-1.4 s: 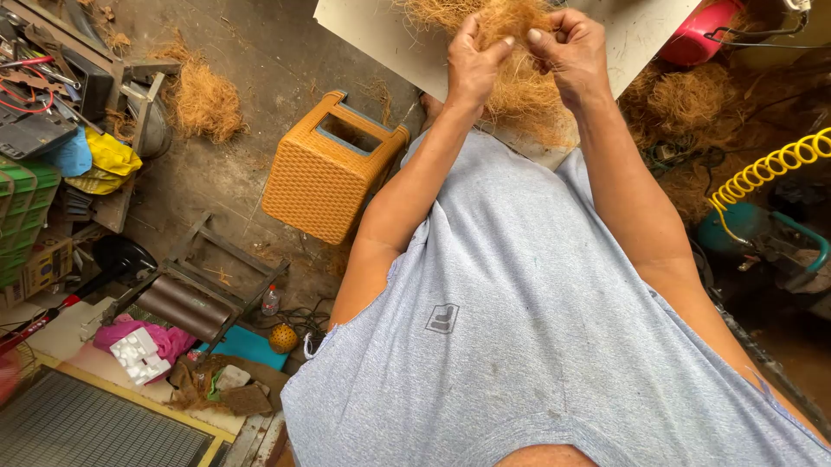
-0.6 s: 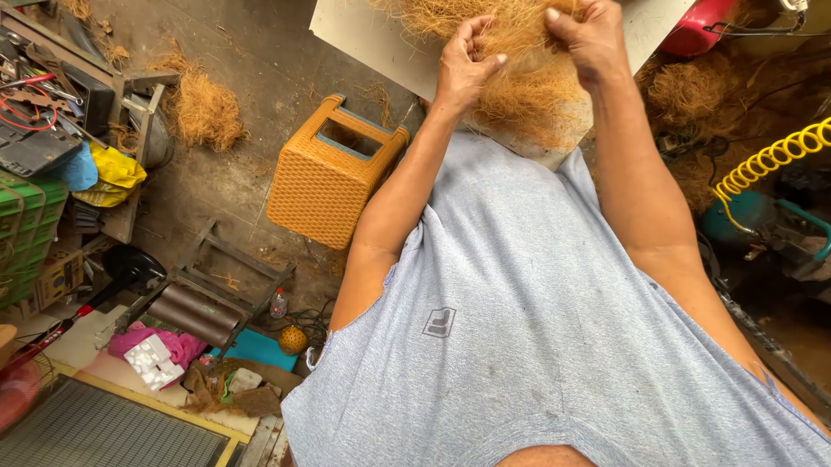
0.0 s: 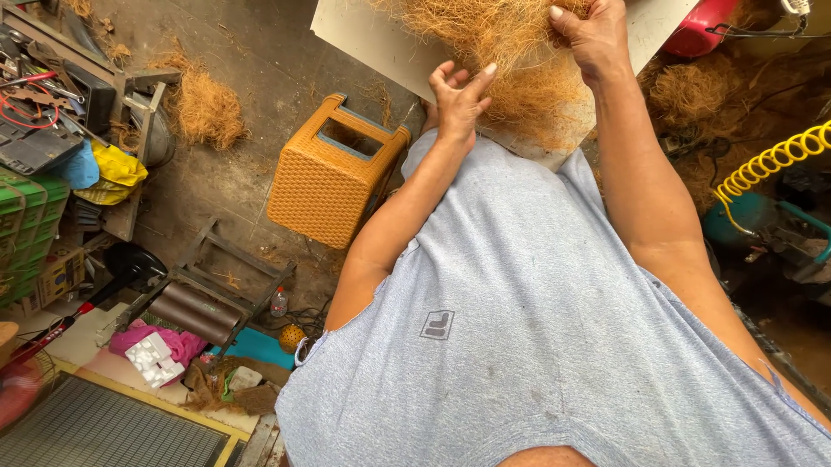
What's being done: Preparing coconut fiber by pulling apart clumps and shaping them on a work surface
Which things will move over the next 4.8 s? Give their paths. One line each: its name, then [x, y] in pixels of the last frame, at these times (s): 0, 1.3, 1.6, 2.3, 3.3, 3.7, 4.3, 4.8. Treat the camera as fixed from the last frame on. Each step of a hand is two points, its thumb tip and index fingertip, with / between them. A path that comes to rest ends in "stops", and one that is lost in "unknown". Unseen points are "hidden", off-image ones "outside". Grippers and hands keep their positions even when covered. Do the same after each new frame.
large loose clump of coconut fiber: [491, 26] [481, 22] [480, 21] [470, 24] [445, 7] stops
small tuft of coconut fiber: hidden hidden hidden hidden hidden hidden [578, 11] [679, 28]
left hand: [489, 68]/[451, 61] [494, 53]/[484, 56] [496, 52]/[470, 60] [475, 80]/[456, 83] [562, 1]/outside outside/[559, 3] [542, 1]/[543, 5] [544, 9]/outside

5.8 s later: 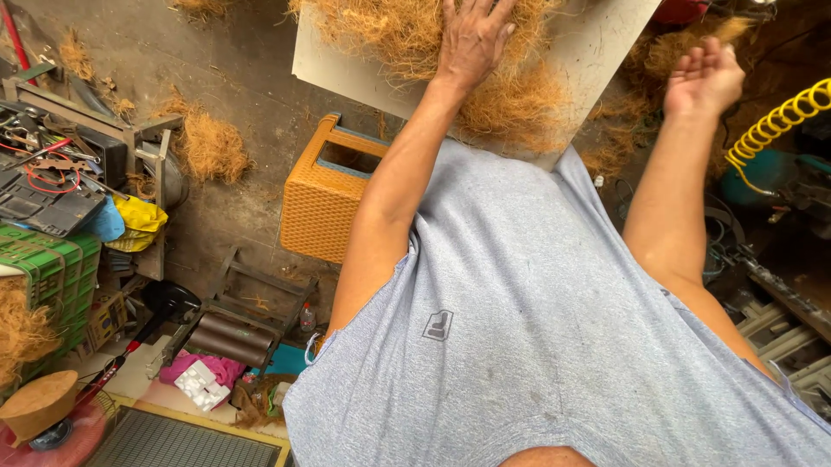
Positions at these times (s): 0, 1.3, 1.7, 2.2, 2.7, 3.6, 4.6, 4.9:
large loose clump of coconut fiber: [422, 29] [422, 30] [442, 39] [456, 52] [424, 54] [392, 46] [366, 45] [360, 45]
right hand: [726, 50]/[715, 40] [543, 1]/[550, 4] [548, 6]/[560, 3] [521, 41]/[533, 29] [472, 72]/[473, 76] [429, 83]/[419, 46] [385, 78]/[368, 46] [385, 77]/[369, 45]

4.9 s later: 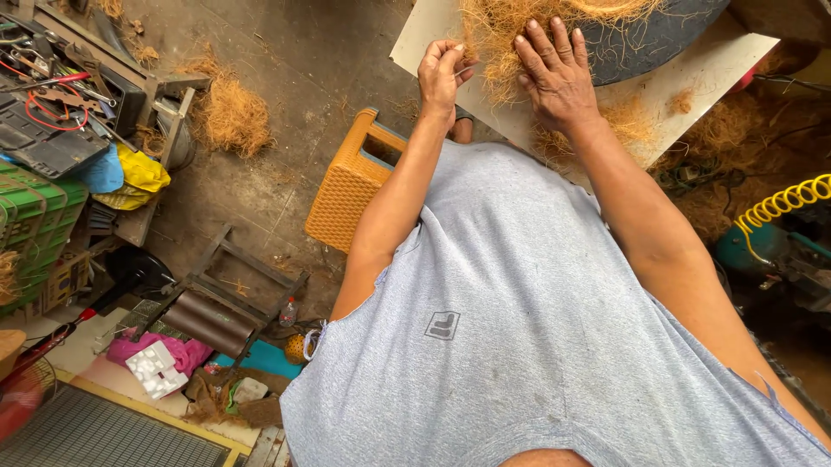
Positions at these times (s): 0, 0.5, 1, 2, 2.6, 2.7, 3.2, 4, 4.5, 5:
large loose clump of coconut fiber: [500, 35] [524, 31] [525, 27] [509, 39] [524, 46] [527, 50] [522, 52] [515, 73] stops
smaller dense clump of coconut fiber: [600, 130] [600, 130] [600, 130] [600, 130] [600, 130] [600, 130] [600, 130] [600, 130] [607, 150] [614, 154]
small tuft of coconut fiber: hidden hidden hidden hidden hidden [544, 39] [759, 63] hidden hidden hidden
left hand: [460, 47]/[460, 46] [476, 44]/[475, 44] [487, 25]/[479, 19] [489, 61]/[453, 40] [491, 38]/[492, 35] [486, 36]/[488, 34] [505, 61]/[459, 28] [516, 161]/[515, 151] [582, 151]/[616, 127] [587, 143]/[605, 138]
right hand: [520, 72]/[517, 36] [488, 52]/[495, 47] [487, 58]/[488, 56] [530, 44]/[527, 45] [543, 53]/[546, 65] [565, 47]/[564, 55] [772, 73]/[771, 75] [637, 158]/[624, 119] [629, 164]/[632, 136] [693, 170]/[686, 162]

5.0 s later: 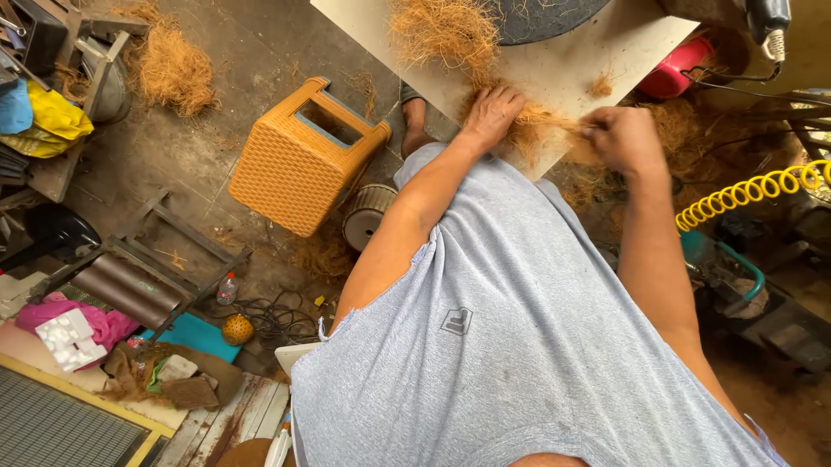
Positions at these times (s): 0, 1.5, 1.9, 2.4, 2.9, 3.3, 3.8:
large loose clump of coconut fiber: [444, 32] [471, 20] [466, 19] [453, 30] [455, 34] [457, 34] [463, 34]
smaller dense clump of coconut fiber: [526, 119] [506, 116] stops
left hand: [502, 106]/[519, 103] [459, 13]/outside [443, 25]/[424, 13] [468, 44]/[451, 50] [469, 54]/[440, 61] [476, 56]/[449, 57] [468, 91]/[446, 90]
right hand: [587, 130]/[582, 123] [497, 14]/[504, 14] [521, 21]/[526, 25] [514, 19]/[540, 27] [534, 21]/[537, 30] [516, 28]/[525, 16] [545, 35]/[554, 27]

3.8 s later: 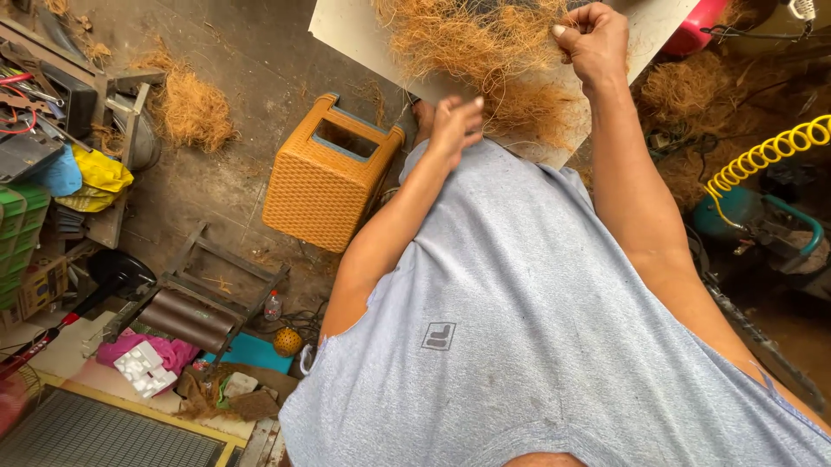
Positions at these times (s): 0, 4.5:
large loose clump of coconut fiber: [470, 36] [471, 19]
left hand: [486, 100]/[462, 99] [496, 18]/outside
right hand: [556, 32]/[565, 24] outside

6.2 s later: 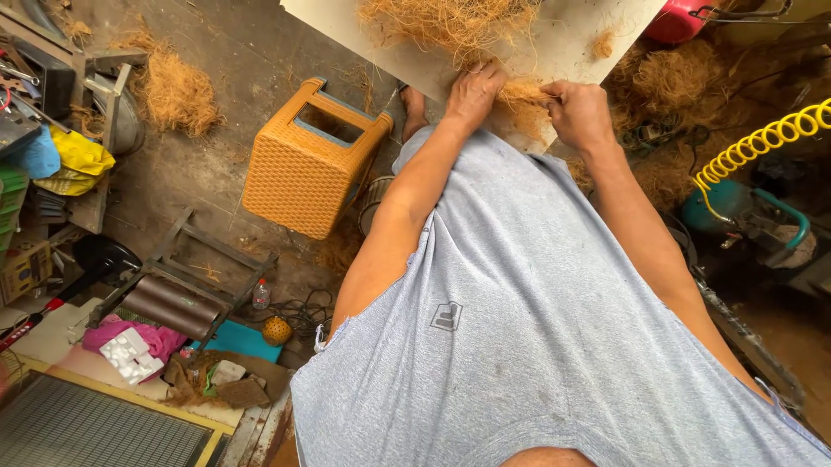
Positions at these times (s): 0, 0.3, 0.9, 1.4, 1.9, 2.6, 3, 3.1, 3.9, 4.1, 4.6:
large loose clump of coconut fiber: [448, 19] [448, 19] [448, 19] [453, 11] [445, 3] outside [450, 4] [451, 18] stops
left hand: [488, 83]/[497, 83] [488, 81]/[499, 77] [531, 88]/[518, 38] outside outside [472, 19]/outside [471, 42]/[460, 2] [472, 82]/[466, 76] [504, 101]/[498, 92] [509, 97]/[496, 94] [490, 68]/[478, 73]
right hand: [548, 102]/[541, 90] [596, 105]/[589, 95] [577, 25]/[585, 18] outside outside unknown

